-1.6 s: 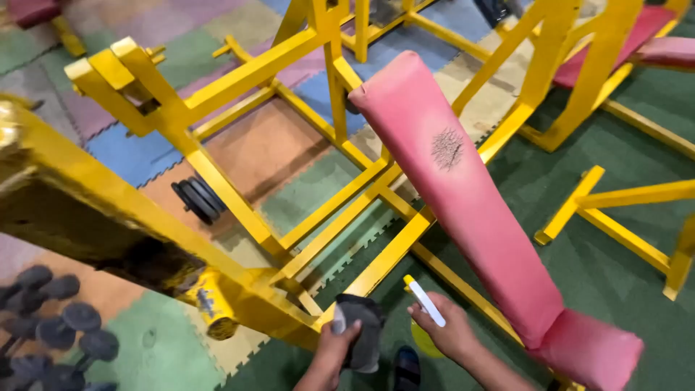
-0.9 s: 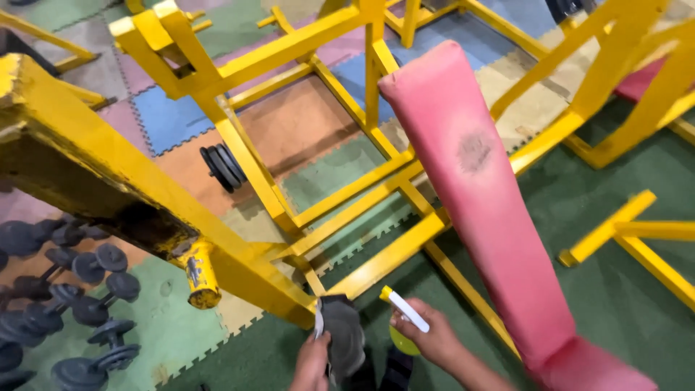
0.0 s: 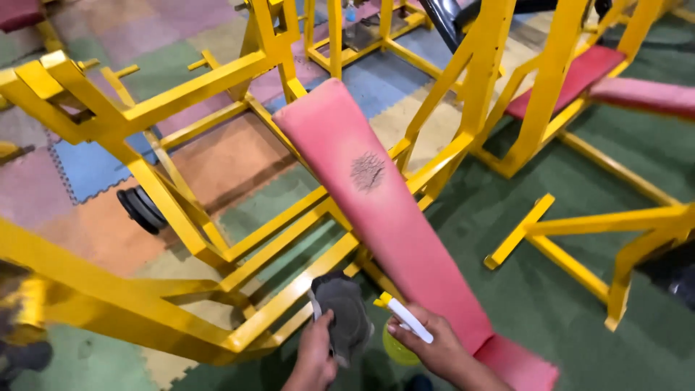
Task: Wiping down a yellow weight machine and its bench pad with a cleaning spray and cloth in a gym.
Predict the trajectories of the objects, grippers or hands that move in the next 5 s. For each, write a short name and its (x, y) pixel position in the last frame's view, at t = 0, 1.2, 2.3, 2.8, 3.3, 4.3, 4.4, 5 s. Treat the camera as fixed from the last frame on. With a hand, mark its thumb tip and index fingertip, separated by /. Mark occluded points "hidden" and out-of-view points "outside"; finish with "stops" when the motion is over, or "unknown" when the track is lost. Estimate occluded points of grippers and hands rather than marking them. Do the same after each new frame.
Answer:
grey cleaning cloth: (342, 313) (317, 128) (298, 102) (299, 107) (339, 166) (355, 157) (354, 156) (318, 101)
yellow-green spray bottle with white trigger head: (404, 330) (405, 196) (393, 172) (384, 181) (386, 165) (409, 158) (406, 162) (382, 165)
left hand: (327, 315)/(338, 310) (347, 143)/(334, 121) (318, 90)/(305, 86) (319, 99)/(306, 92) (363, 173)/(354, 154) (376, 171)/(370, 154) (371, 165)/(366, 150) (338, 103)/(319, 88)
right hand: (394, 332)/(394, 326) (399, 195)/(401, 193) (387, 170)/(389, 166) (380, 181)/(377, 184) (381, 172)/(384, 173) (405, 148)/(400, 142) (399, 149)/(397, 149) (376, 167)/(372, 159)

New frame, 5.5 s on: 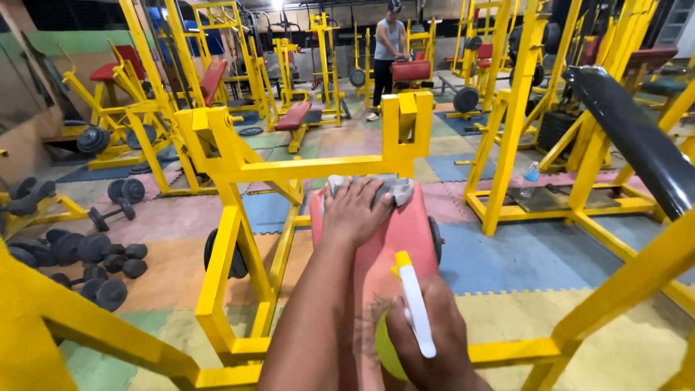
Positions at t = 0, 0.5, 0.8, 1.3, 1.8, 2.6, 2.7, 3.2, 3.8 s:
grey cleaning cloth: (367, 191) (347, 318) (349, 298) (345, 229) (347, 200) (391, 277) (392, 280) (398, 221) (406, 203)
yellow-green spray bottle with white trigger head: (407, 324) (409, 327) (409, 320) (416, 311) (416, 319) (526, 364) (519, 390) outside outside
left hand: (388, 198)/(377, 180) (373, 366)/(367, 321) (373, 321)/(373, 288) (361, 248)/(355, 217) (371, 207)/(362, 181) (416, 320)/(409, 277) (417, 318)/(410, 275) (430, 248)/(418, 210) (439, 223)/(433, 195)
right hand: (400, 306)/(412, 291) (396, 316)/(401, 282) (391, 292)/(387, 255) (392, 268)/(393, 250) (409, 277)/(408, 259) (521, 338)/(531, 305) (513, 358)/(523, 330) (495, 367)/(499, 335) (494, 374)/(493, 342)

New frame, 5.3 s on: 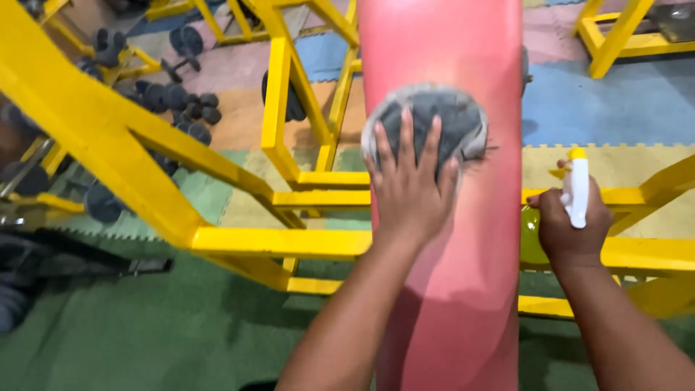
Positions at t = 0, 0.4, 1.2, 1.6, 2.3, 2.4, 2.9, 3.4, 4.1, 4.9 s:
grey cleaning cloth: (426, 128) (416, 203) (375, 169) (394, 126) outside outside (448, 178) (383, 152) (382, 172) (434, 24)
yellow-green spray bottle with white trigger head: (554, 215) (553, 211) (558, 213) (558, 209) (545, 209) (545, 211) (549, 224) (488, 281) (462, 221) (489, 105)
left hand: (456, 165)/(436, 122) (443, 235)/(424, 193) (378, 178)/(368, 169) (424, 129)/(371, 113) outside (467, 2)/outside (474, 213)/(467, 170) (377, 171)/(377, 158) (370, 176)/(375, 158) (469, 40)/outside
right hand: (555, 194)/(559, 165) (555, 192)/(558, 164) (557, 193)/(562, 168) (556, 193)/(563, 165) (543, 193)/(552, 165) (542, 193)/(552, 167) (551, 200)/(562, 175) (471, 250)/(474, 230) (444, 180)/(439, 153) (493, 72)/(507, 11)

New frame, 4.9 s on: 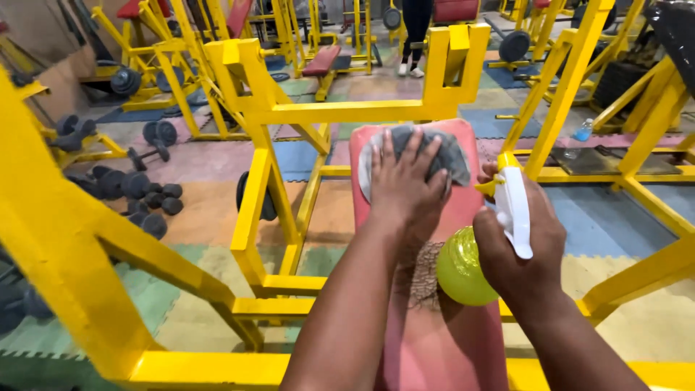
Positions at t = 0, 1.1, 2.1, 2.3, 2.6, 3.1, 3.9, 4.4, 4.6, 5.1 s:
grey cleaning cloth: (414, 159) (394, 274) (375, 287) (383, 344) (389, 238) (388, 190) (549, 330) (545, 348) (539, 364) (669, 352)
yellow-green spray bottle with white trigger head: (486, 241) (470, 243) (471, 249) (473, 252) (481, 254) (665, 385) outside outside outside outside
left hand: (445, 174)/(433, 138) (416, 302)/(412, 265) (377, 282)/(383, 284) (388, 348)/(362, 319) (419, 257)/(401, 217) (410, 202)/(390, 172) (538, 323)/(531, 319) (538, 338)/(528, 336) (552, 374)/(548, 348) outside
right hand: (486, 214)/(493, 170) (461, 217)/(471, 181) (465, 223)/(473, 182) (466, 228)/(475, 187) (475, 235)/(480, 189) (648, 357)/(633, 314) outside outside outside outside

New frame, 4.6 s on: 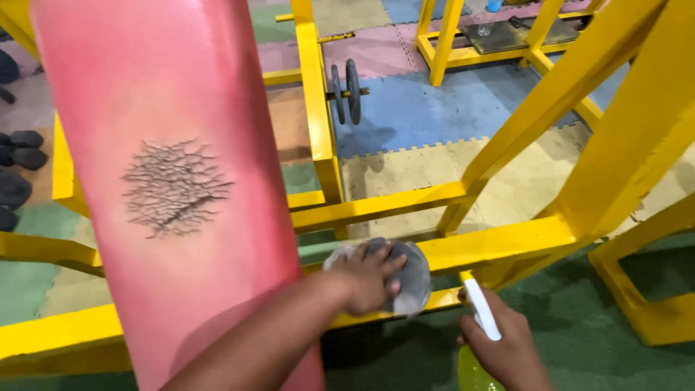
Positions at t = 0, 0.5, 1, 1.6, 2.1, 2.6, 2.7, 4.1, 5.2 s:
grey cleaning cloth: (389, 274) (527, 231) (530, 241) (524, 239) (503, 247) (365, 267) (369, 258) (505, 244) (544, 238)
yellow-green spray bottle with white trigger head: (479, 337) (555, 327) (555, 327) (563, 329) (545, 329) (457, 325) (453, 323) (562, 325) (588, 317)
left hand: (396, 282)/(402, 254) (551, 264)/(554, 223) (537, 260)/(515, 214) (549, 262)/(540, 218) (514, 238)/(482, 249) (373, 259)/(373, 245) (379, 247)/(366, 248) (505, 288)/(535, 253) (544, 263)/(565, 239)
right hand: (471, 325)/(463, 300) (547, 312)/(552, 283) (548, 311)/(548, 284) (557, 315)/(560, 288) (535, 318)/(529, 286) (450, 328)/(436, 296) (446, 329)/(433, 296) (556, 314)/(566, 282) (589, 306)/(599, 274)

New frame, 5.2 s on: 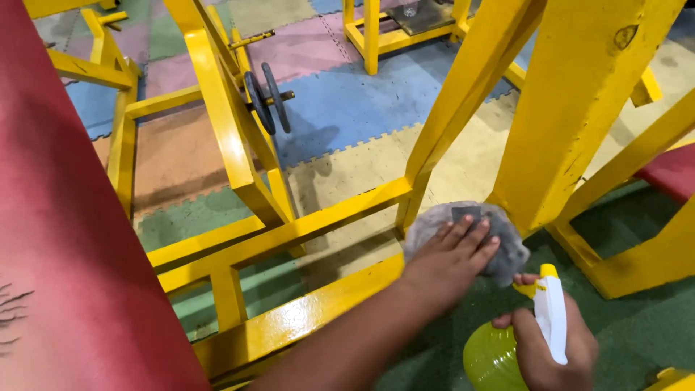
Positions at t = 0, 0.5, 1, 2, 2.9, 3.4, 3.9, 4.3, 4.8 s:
grey cleaning cloth: (467, 239) (558, 164) (474, 238) (400, 280) outside outside outside outside outside
yellow-green spray bottle with white trigger head: (519, 335) (525, 330) (526, 339) (456, 357) outside outside outside outside outside
left hand: (471, 268)/(488, 236) (556, 192)/(581, 149) (475, 265)/(486, 224) (410, 300)/(413, 256) outside outside outside outside outside
right hand: (519, 321)/(524, 281) (526, 317)/(534, 278) (522, 317)/(530, 279) (444, 354)/(442, 308) (293, 364)/(277, 328) outside outside outside outside

